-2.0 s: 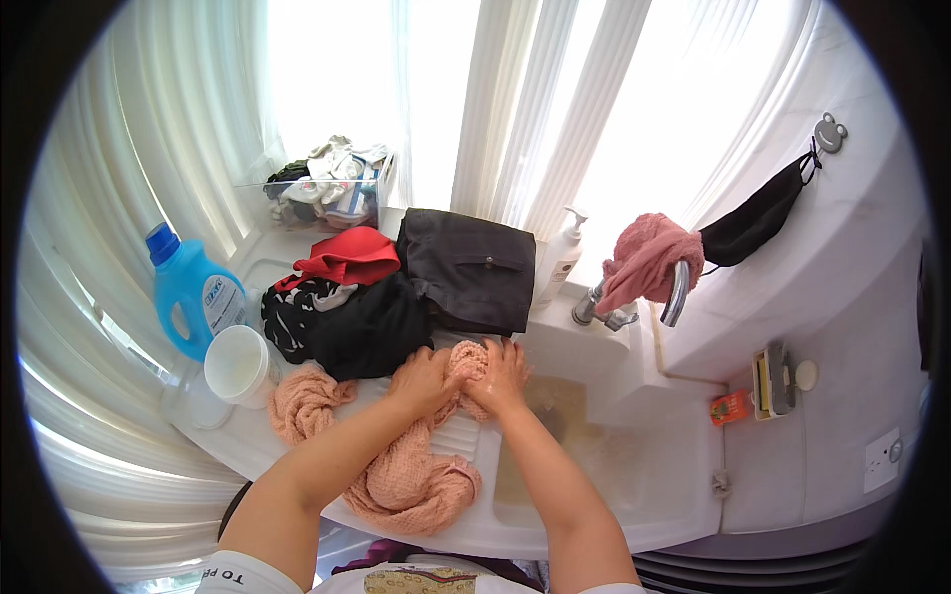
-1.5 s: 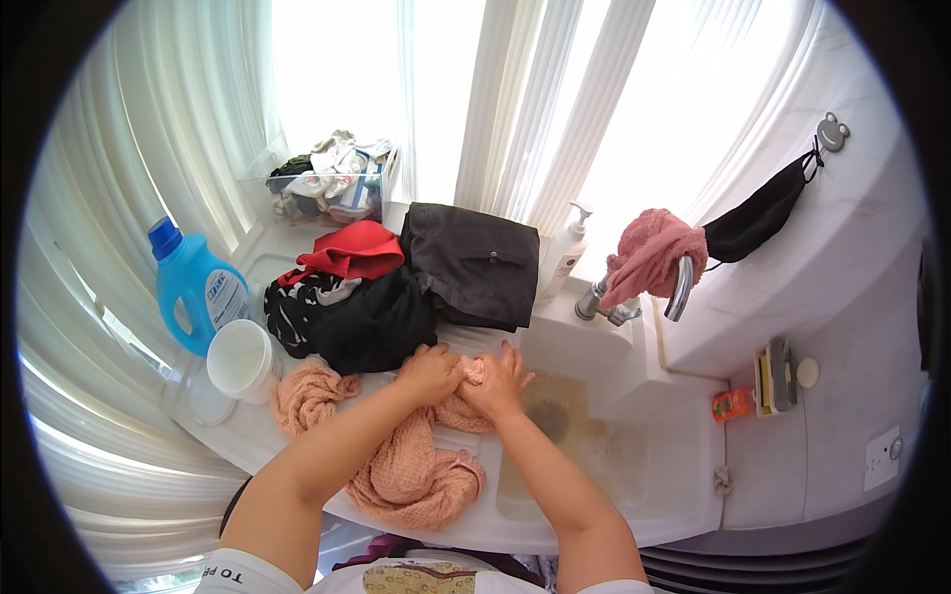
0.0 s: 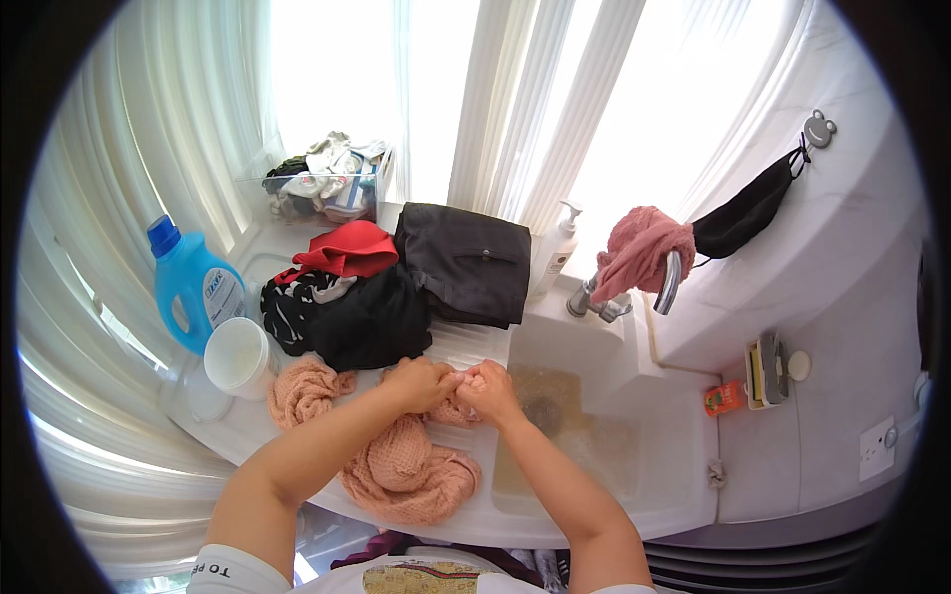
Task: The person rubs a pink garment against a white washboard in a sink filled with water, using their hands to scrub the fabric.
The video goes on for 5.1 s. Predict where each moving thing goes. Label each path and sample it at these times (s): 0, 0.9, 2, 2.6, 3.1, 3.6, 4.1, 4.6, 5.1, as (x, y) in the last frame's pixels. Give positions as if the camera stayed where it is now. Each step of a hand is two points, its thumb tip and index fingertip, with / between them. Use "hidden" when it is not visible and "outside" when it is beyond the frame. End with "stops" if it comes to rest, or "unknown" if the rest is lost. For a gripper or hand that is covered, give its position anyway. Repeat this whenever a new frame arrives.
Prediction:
peach-pink waffle-knit garment: (401, 457) (403, 457) (414, 456) (419, 454) (417, 455) (418, 455) (414, 456) (416, 462) (416, 476)
left hand: (450, 382)/(441, 374) (457, 367)/(445, 363) (450, 362)/(442, 355) (454, 383)/(439, 383) (456, 377)/(442, 369) (459, 367)/(446, 361) (465, 363)/(455, 353) (462, 371)/(453, 358) (469, 420)/(456, 409)
right hand: (457, 391)/(468, 383) (455, 384)/(471, 364) (458, 380)/(473, 354) (459, 397)/(474, 375) (463, 390)/(477, 368) (467, 378)/(485, 365) (465, 374)/(485, 363) (463, 376)/(485, 356) (449, 439)/(466, 406)

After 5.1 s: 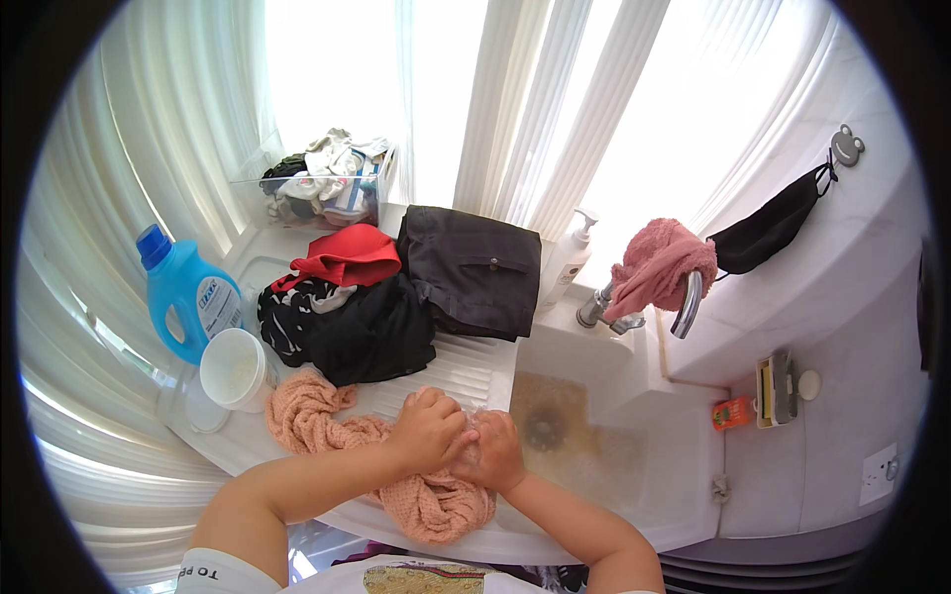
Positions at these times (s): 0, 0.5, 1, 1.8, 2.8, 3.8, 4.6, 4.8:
peach-pink waffle-knit garment: (418, 493) (423, 488) (430, 484) (454, 473) (448, 471) (440, 440) (422, 458) (418, 468)
left hand: (473, 437)/(460, 425) (470, 412)/(454, 414) (498, 425)/(485, 399) (532, 510)/(550, 463) (520, 462)/(519, 424) (452, 450)/(435, 427) (453, 396)/(443, 381) (441, 405)/(434, 394)
right hand: (452, 454)/(470, 422) (458, 434)/(474, 423) (484, 436)/(500, 430) (570, 478)/(573, 448) (552, 497)/(537, 463) (455, 401)/(465, 358) (467, 417)/(481, 398) (453, 438)/(469, 419)

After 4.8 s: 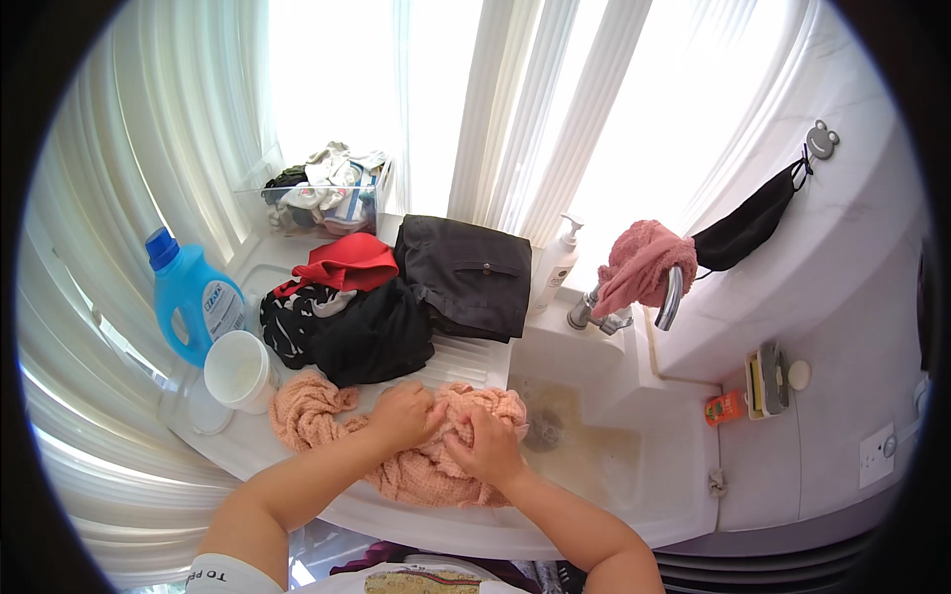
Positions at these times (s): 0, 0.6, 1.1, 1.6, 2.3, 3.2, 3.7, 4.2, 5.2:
left hand: (439, 404)/(432, 395) (459, 368)/(445, 372) (452, 384)/(443, 379) (467, 390)/(454, 385) (458, 408)/(456, 388) (453, 371)/(441, 357) (455, 376)/(442, 372) (460, 382)/(445, 361) (455, 415)/(447, 389)
right hand: (451, 435)/(466, 417) (450, 394)/(467, 374) (448, 407)/(466, 381) (457, 423)/(477, 383) (471, 406)/(482, 387) (451, 392)/(469, 363) (451, 400)/(467, 373) (450, 401)/(463, 365) (459, 419)/(469, 389)

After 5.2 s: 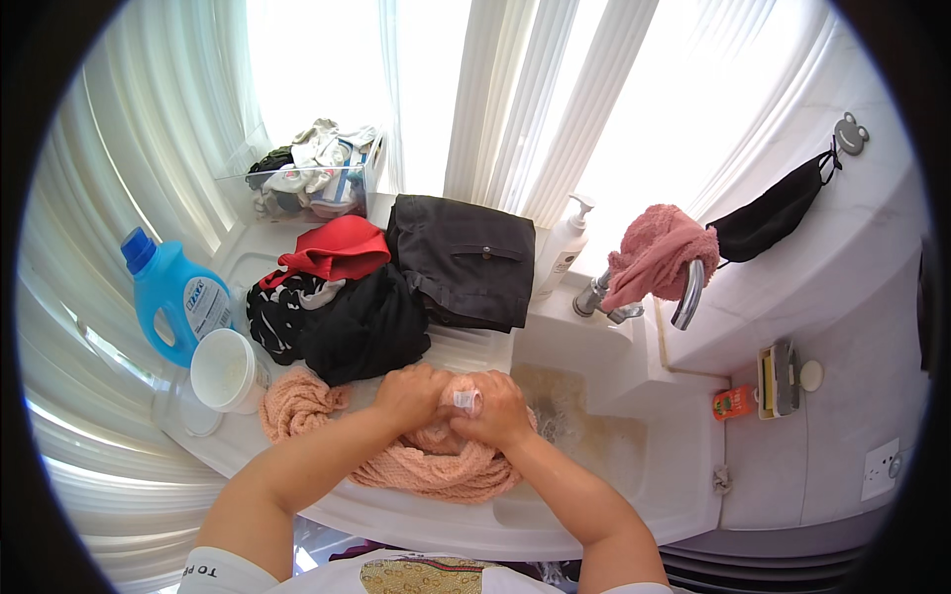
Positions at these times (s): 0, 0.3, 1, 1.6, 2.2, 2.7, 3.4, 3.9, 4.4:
peach-pink waffle-knit garment: (413, 465) (416, 460) (439, 464) (480, 444) (447, 421) (448, 427) (462, 449) stops
left hand: (453, 409)/(444, 381) (456, 394)/(437, 371) (439, 408)/(434, 371) (508, 405)/(515, 381) (423, 378)/(425, 366) (454, 406)/(419, 368) (553, 470)/(562, 422) (536, 449)/(535, 419) (538, 461)/(528, 436)
right hand: (456, 414)/(467, 382) (458, 400)/(469, 370) (553, 385)/(533, 386) (582, 379)/(543, 384) (600, 437)/(582, 467) (494, 437)/(514, 387) (626, 438)/(625, 420) (563, 457)/(564, 442) (576, 452)/(580, 439)

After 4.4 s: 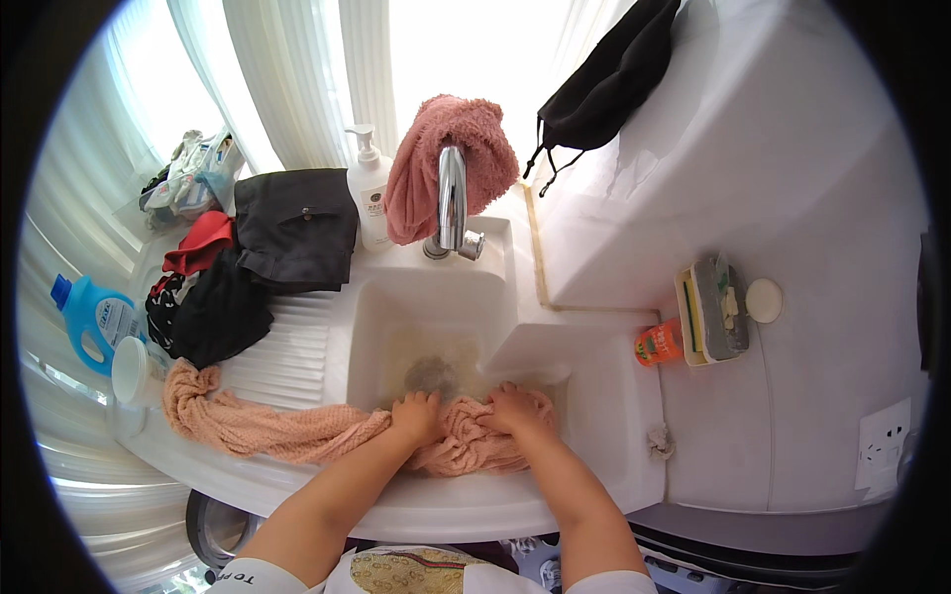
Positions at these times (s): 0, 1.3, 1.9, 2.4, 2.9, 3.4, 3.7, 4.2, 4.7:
left hand: (444, 428)/(432, 401) (445, 423)/(443, 395) (428, 397)/(437, 389) (427, 375)/(446, 381) (416, 380)/(443, 390) (417, 383)/(442, 391) (413, 384)/(438, 397) (425, 427)/(422, 393) (441, 443)/(429, 434)
right hand: (489, 415)/(495, 399) (482, 425)/(487, 400) (492, 383)/(492, 380) (453, 386)/(463, 382) (417, 409)/(432, 387) (422, 402)/(431, 386) (417, 409)/(423, 397) (493, 395)/(508, 377) (492, 422)/(496, 415)

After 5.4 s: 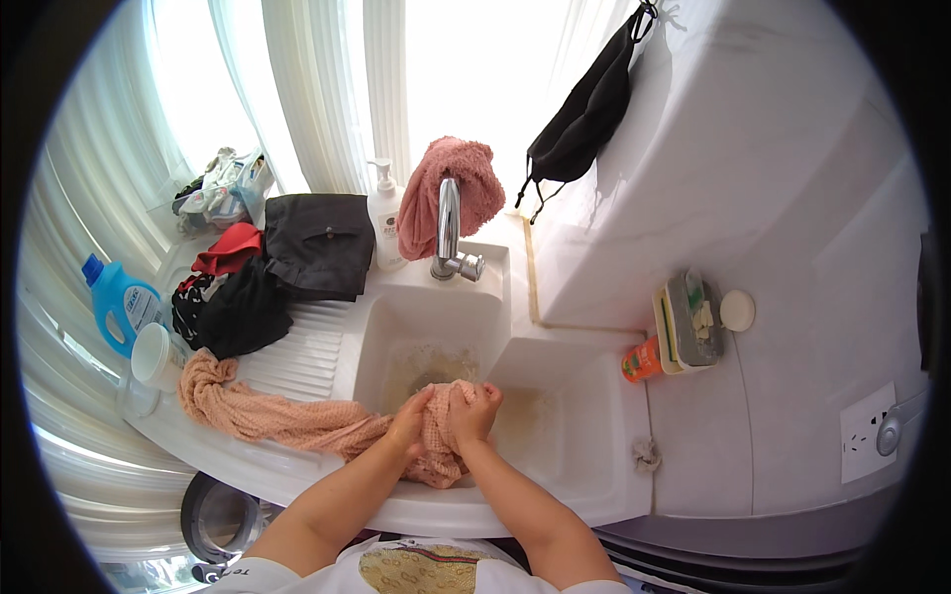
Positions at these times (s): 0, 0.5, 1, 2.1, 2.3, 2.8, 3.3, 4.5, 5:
left hand: (424, 382)/(449, 391) (423, 393)/(447, 402) (432, 399)/(450, 409) (405, 374)/(452, 385) (417, 382)/(446, 392) (434, 395)/(457, 406) (433, 397)/(452, 406) (433, 417)/(441, 385) (427, 396)/(438, 390)
right hand: (439, 395)/(456, 391) (418, 417)/(429, 413) (438, 398)/(444, 404) (463, 386)/(464, 380) (437, 424)/(445, 415) (438, 418)/(450, 410) (430, 414)/(439, 410) (511, 416)/(514, 400) (500, 400)/(479, 393)

